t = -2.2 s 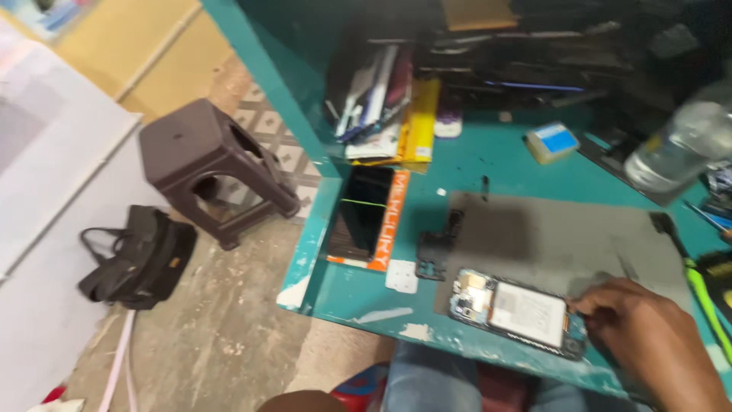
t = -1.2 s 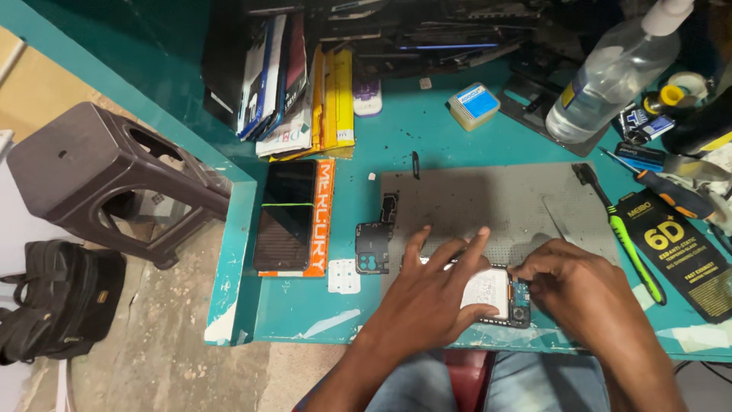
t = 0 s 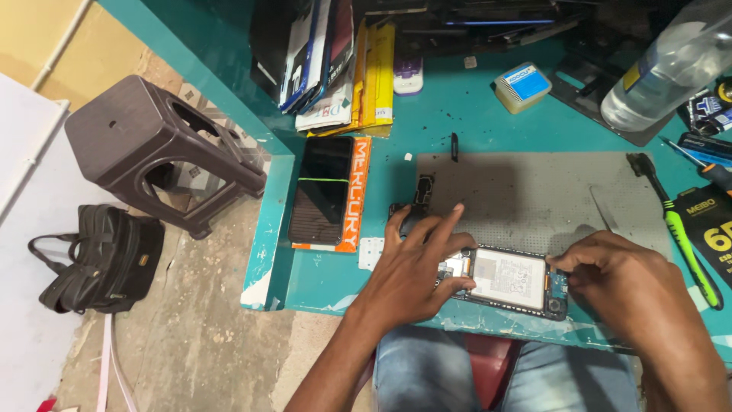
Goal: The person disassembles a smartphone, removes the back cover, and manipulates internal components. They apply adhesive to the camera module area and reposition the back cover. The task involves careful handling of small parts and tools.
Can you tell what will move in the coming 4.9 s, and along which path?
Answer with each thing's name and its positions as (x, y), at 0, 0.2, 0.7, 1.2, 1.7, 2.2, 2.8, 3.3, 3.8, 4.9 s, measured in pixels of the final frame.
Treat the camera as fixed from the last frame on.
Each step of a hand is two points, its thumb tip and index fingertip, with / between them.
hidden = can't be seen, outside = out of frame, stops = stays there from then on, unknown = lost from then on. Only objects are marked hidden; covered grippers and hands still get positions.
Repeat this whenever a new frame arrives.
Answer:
opened smartphone with exposed battery: (501, 279) (502, 279) (500, 277) (499, 278) (502, 279) (500, 277) (500, 280) (501, 279) (504, 277) (496, 265)
left hand: (473, 288)/(460, 216) (471, 290)/(462, 228) (477, 309)/(466, 238) (478, 305)/(461, 249) (478, 304)/(451, 244) (477, 306)/(457, 247) (479, 311)/(451, 242) (479, 312)/(467, 243) (480, 305)/(479, 247) (474, 278)/(473, 250)

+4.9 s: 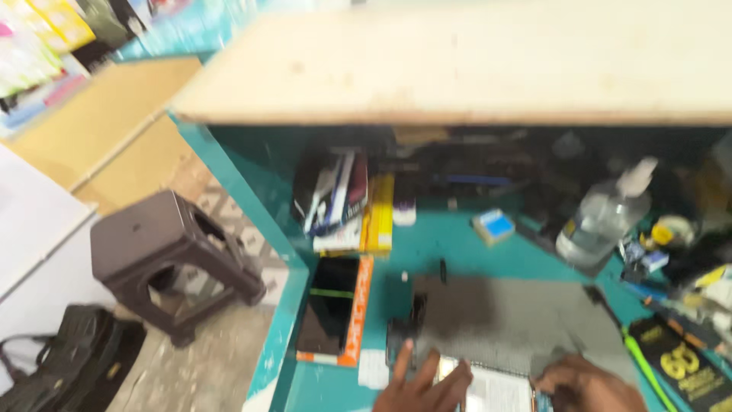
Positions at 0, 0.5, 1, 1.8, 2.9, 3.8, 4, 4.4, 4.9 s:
opened smartphone with exposed battery: (486, 393) hidden hidden outside stops
left hand: (467, 403)/(465, 373) (463, 379)/(460, 344) (470, 395)/(464, 342) outside/(472, 385) outside/(472, 387) outside/(471, 385) outside/(470, 382) outside/(446, 367) outside/(437, 368)

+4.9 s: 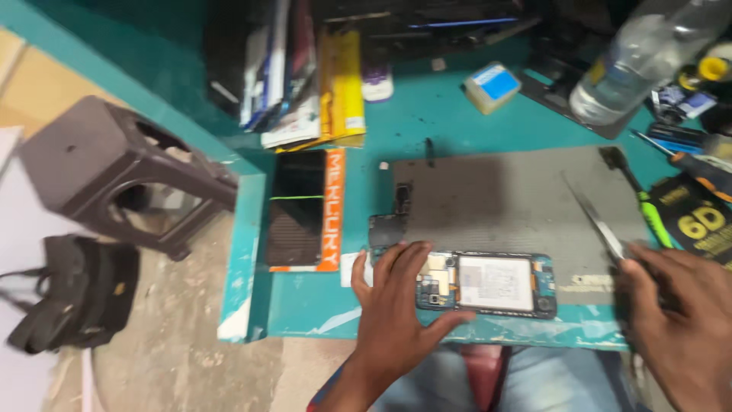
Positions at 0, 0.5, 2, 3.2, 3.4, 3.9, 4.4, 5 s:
black plastic motherboard and camera cover: (388, 233) (396, 229) (480, 295) (476, 303) (475, 304) (472, 305) (481, 303) (472, 303)
green and black toothbrush: (648, 213) (648, 213) (609, 318) (575, 257) (570, 280) (611, 285) (624, 334) (600, 344)
left hand: (458, 310)/(419, 248) (396, 262)/(397, 208) (435, 292)/(488, 290) (434, 288)/(488, 287) (434, 288)/(487, 292) (430, 290)/(488, 297) (442, 290)/(493, 299) (429, 295)/(488, 297)
right hand: (634, 271)/(643, 262) (670, 268)/(690, 274) (542, 319)/(511, 302) (511, 280)/(495, 268) (532, 299)/(513, 285) (568, 303)/(539, 283) (560, 340)/(538, 317) (529, 348)/(525, 332)

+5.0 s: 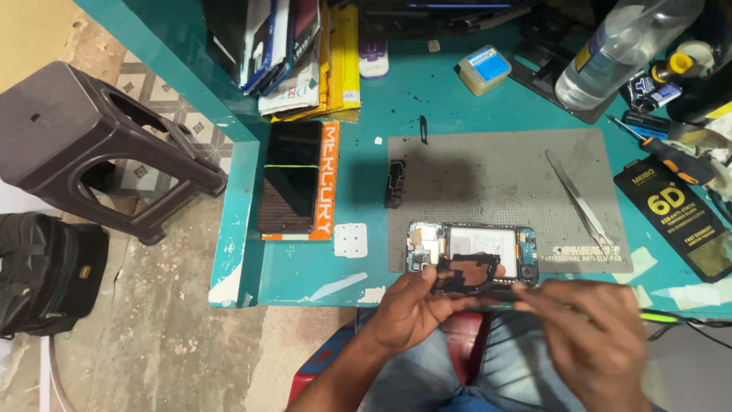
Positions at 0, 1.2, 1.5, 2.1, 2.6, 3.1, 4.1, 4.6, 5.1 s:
black plastic motherboard and camera cover: (467, 275) (476, 297) (471, 287) (471, 322) (453, 247) (429, 249) stops
green and black toothbrush: (589, 306) (684, 273) (680, 218) hidden hidden hidden hidden hidden hidden
left hand: (429, 264)/(484, 267) (488, 335)/(469, 241) (479, 325)/(460, 240) (467, 373)/(447, 273) (412, 287)/(388, 235) (417, 296)/(404, 245) (417, 285)/(411, 257) (414, 283)/(411, 255) (405, 284)/(412, 256)
right hand: (520, 317)/(518, 299) (621, 237)/(615, 223) (570, 271)/(579, 226) (498, 370)/(485, 331) (458, 295)/(459, 249) (436, 293)/(432, 260) (432, 289)/(427, 260) (433, 284)/(429, 249) (436, 290)/(436, 255)

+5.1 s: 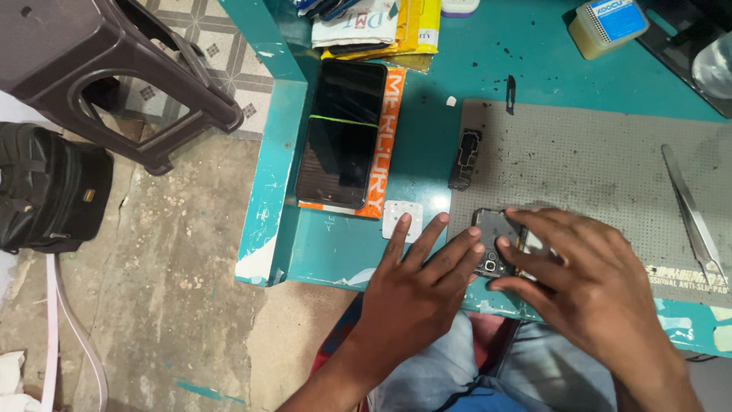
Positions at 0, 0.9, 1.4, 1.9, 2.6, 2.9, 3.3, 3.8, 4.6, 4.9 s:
black plastic motherboard and camera cover: (496, 243) (497, 246) (498, 244) (497, 246) (570, 221) (593, 213) (592, 218) (590, 220) (588, 227) (566, 221)
left hand: (463, 281)/(476, 250) (475, 282)/(477, 252) (475, 283)/(477, 251) (473, 282)/(475, 247) (475, 285)/(477, 241) (495, 325)/(503, 261) (504, 320)/(504, 264) (513, 303)/(509, 285) (528, 305)/(510, 243) (526, 296)/(511, 248)
right hand: (499, 292)/(506, 252) (509, 298)/(520, 229) (511, 298)/(534, 235) (506, 292)/(529, 225) (579, 261)/(611, 211) (617, 261)/(642, 214) (614, 270)/(644, 217) (613, 271)/(644, 213) (608, 276)/(643, 219) (576, 263)/(610, 212)

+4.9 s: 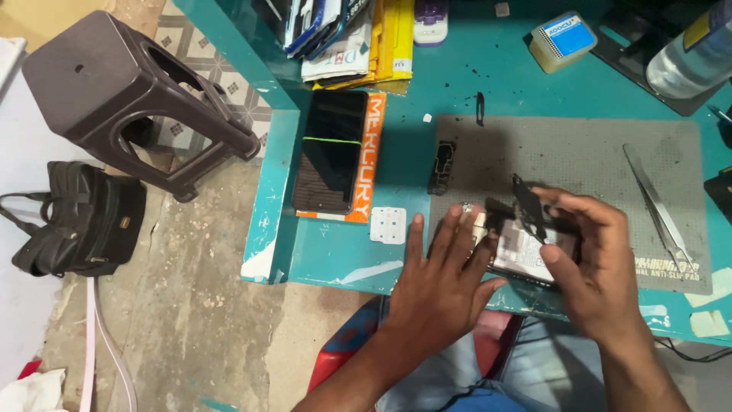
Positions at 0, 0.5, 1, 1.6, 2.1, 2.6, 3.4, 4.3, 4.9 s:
black plastic motherboard and camera cover: (528, 211) (477, 237) (470, 242) (474, 243) (473, 244) (468, 242) (471, 248) (501, 245) (493, 248)
left hand: (502, 284)/(486, 241) (478, 293)/(442, 220) (468, 283)/(450, 232) (466, 279)/(457, 241) (447, 280)/(457, 243) (447, 281)/(454, 245) (451, 280)/(459, 247) (487, 272)/(488, 248) (484, 272)/(485, 253)
right hand: (540, 247)/(565, 200) (493, 276)/(492, 230) (484, 281)/(481, 241) (486, 284)/(486, 249) (489, 290)/(487, 249) (489, 290)/(489, 256) (491, 285)/(493, 248) (522, 266)/(531, 247) (516, 261)/(525, 255)

